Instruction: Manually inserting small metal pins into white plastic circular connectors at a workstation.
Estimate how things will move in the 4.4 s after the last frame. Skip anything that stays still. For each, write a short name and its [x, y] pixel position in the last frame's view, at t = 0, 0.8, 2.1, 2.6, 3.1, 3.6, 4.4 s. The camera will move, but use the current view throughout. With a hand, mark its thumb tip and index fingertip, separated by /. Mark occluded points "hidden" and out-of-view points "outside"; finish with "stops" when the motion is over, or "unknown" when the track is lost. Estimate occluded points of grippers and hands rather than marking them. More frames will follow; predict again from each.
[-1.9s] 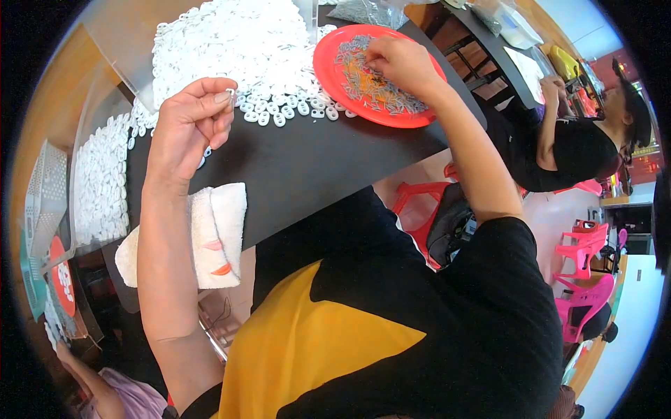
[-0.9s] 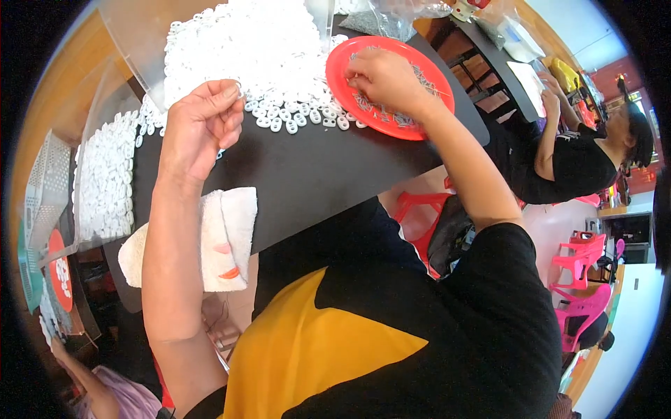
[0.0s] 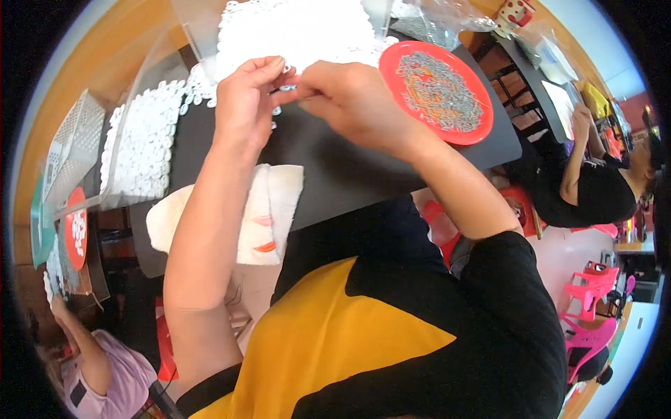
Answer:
small metal pins: hidden hidden [295, 52] [291, 55] [282, 58] stops
left hand: [279, 58]/[283, 61] [248, 56]/[264, 60] [275, 54]/[280, 54] [280, 56]/[283, 56] [274, 58]/[277, 58] [270, 58]/[275, 59] [273, 59]/[278, 63]
right hand: [309, 97]/[312, 95] [259, 104]/[247, 101] [304, 50]/[288, 43] [302, 56]/[288, 47] [287, 59]/[279, 50] [291, 56]/[294, 55] [289, 53]/[292, 57]

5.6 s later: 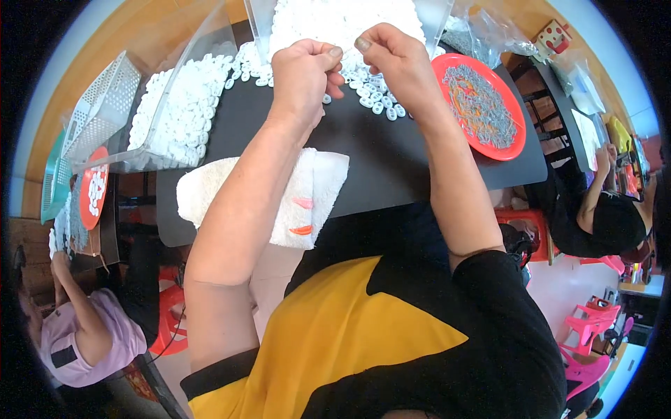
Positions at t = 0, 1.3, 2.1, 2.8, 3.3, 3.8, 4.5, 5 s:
left hand: [340, 49]/[343, 57] [289, 26]/[295, 28] [291, 28]/[297, 32] [293, 29]/[296, 34] [302, 32]/[306, 35] [333, 38]/[335, 42] [340, 41]/[342, 45] [348, 43]/[347, 43]
right hand: [361, 44]/[364, 51] [332, 91]/[324, 88] [326, 94]/[324, 96] [325, 91]/[322, 91] [308, 154]/[307, 145] [359, 41]/[352, 46] [360, 43]/[354, 46] [361, 40]/[351, 39]

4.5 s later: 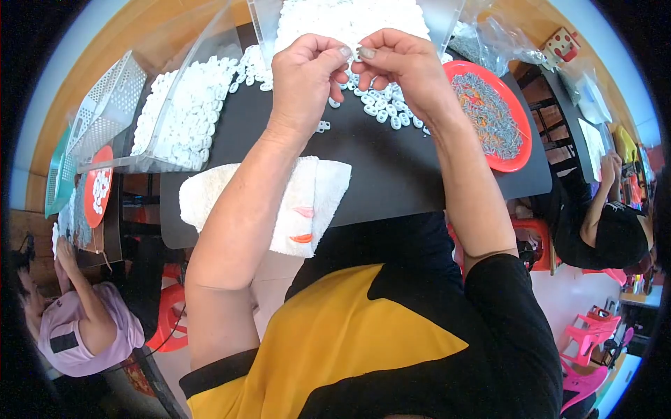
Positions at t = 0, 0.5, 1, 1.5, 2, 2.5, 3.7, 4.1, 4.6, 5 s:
white plastic connector base: [350, 52] [353, 50] [351, 48] [363, 56] [361, 69] [364, 60] hidden hidden hidden hidden
white plastic connector cover: [358, 50] [361, 46] [355, 45] [365, 54] [361, 67] [364, 58] hidden hidden hidden hidden
left hand: [344, 48]/[346, 53] [352, 51]/[351, 51] [349, 50]/[348, 46] [370, 67]/[366, 45] [374, 77]/[361, 62] [371, 69]/[361, 51] [297, 32]/[301, 30] [335, 68]/[327, 71] [316, 134]/[314, 122] [339, 132]/[338, 119]
right hand: [365, 50]/[359, 54] [365, 47]/[356, 46] [367, 45]/[356, 50] [376, 47]/[368, 61] [376, 57]/[370, 77] [376, 50]/[371, 70] [179, 71]/[187, 70] [386, 414]/[377, 405] [438, 284]/[424, 267] [488, 131]/[487, 123]

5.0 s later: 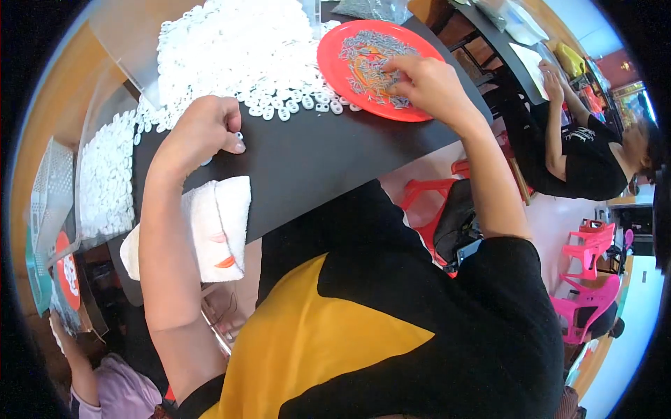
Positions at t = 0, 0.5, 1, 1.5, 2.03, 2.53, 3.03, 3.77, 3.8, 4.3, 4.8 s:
small metal pins: hidden [390, 63] [388, 58] [331, 71] [279, 96] hidden hidden hidden hidden hidden hidden
left hand: [235, 145]/[229, 134] [243, 128]/[236, 123] [250, 137]/[247, 130] [270, 107]/[267, 108] [275, 103]/[274, 116] [262, 99]/[264, 112] [268, 101]/[270, 108] [195, 63]/[207, 74] [182, 62]/[194, 72] [180, 108]/[183, 118] [214, 144]/[193, 132]
right hand: [396, 84]/[394, 75] [396, 65]/[392, 61] [393, 57]/[386, 54] [341, 71]/[329, 58] [289, 94]/[276, 84] [307, 94]/[292, 71] [387, 70]/[381, 60] [221, 77]/[225, 74] [211, 95]/[213, 91] [226, 227]/[219, 224] [227, 230]/[219, 226]

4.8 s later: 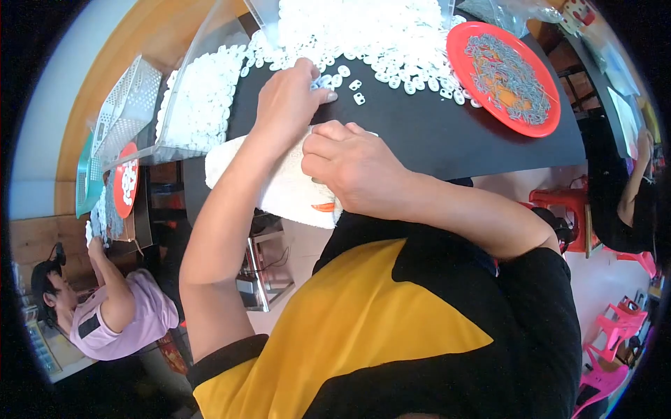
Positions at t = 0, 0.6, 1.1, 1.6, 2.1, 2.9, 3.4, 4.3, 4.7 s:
small metal pins: hidden hidden hidden [378, 19] [371, 27] [369, 30] [367, 29] stops
white plastic connector base: hidden hidden hidden [370, 28] [371, 35] [366, 31] [362, 30] [358, 32] [351, 28]
left hand: [331, 95]/[310, 78] [353, 89]/[349, 82] [352, 77]/[345, 75] [368, 30]/[369, 30] [372, 34]/[371, 33] [361, 28]/[365, 31] [357, 26]/[359, 28] [359, 34]/[358, 35] [351, 29]/[353, 30]
right hand: [327, 177]/[320, 171] [356, 25]/[355, 23] [364, 34]/[364, 34] [386, 19]/[382, 19] [379, 26]/[375, 24] [377, 32]/[375, 32] [375, 30]/[377, 30] [369, 31]/[375, 30] [373, 24]/[372, 26]

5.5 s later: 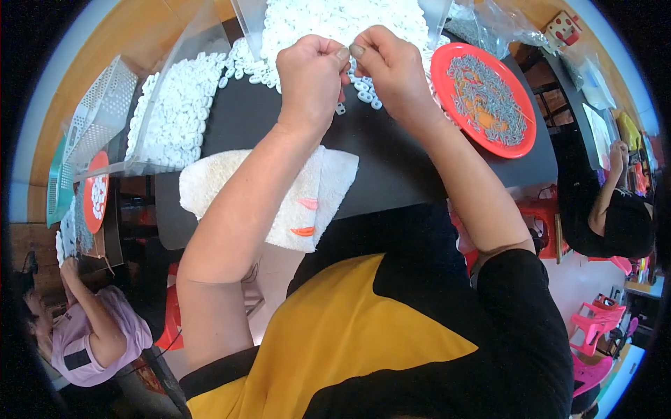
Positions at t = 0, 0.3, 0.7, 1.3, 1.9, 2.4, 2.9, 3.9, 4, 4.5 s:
white plastic connector base: [348, 52] [345, 44] hidden hidden hidden hidden [325, 43] [321, 43] [320, 43] [329, 40]
white plastic connector cover: hidden hidden hidden hidden [301, 72] [296, 88] [341, 37] stops
left hand: [346, 50]/[349, 57] [338, 44]/[341, 48] [298, 35]/[303, 36] [309, 43]/[314, 46] [300, 36]/[304, 36] [299, 37]/[306, 37] [316, 40]/[318, 41] unknown
right hand: [357, 49]/[358, 53] [362, 40]/[361, 43] [366, 48]/[367, 43] [359, 44]/[360, 42] [311, 68]/[312, 73] [304, 85]/[299, 82] [351, 36]/[342, 40] [345, 34]/[337, 40] stops

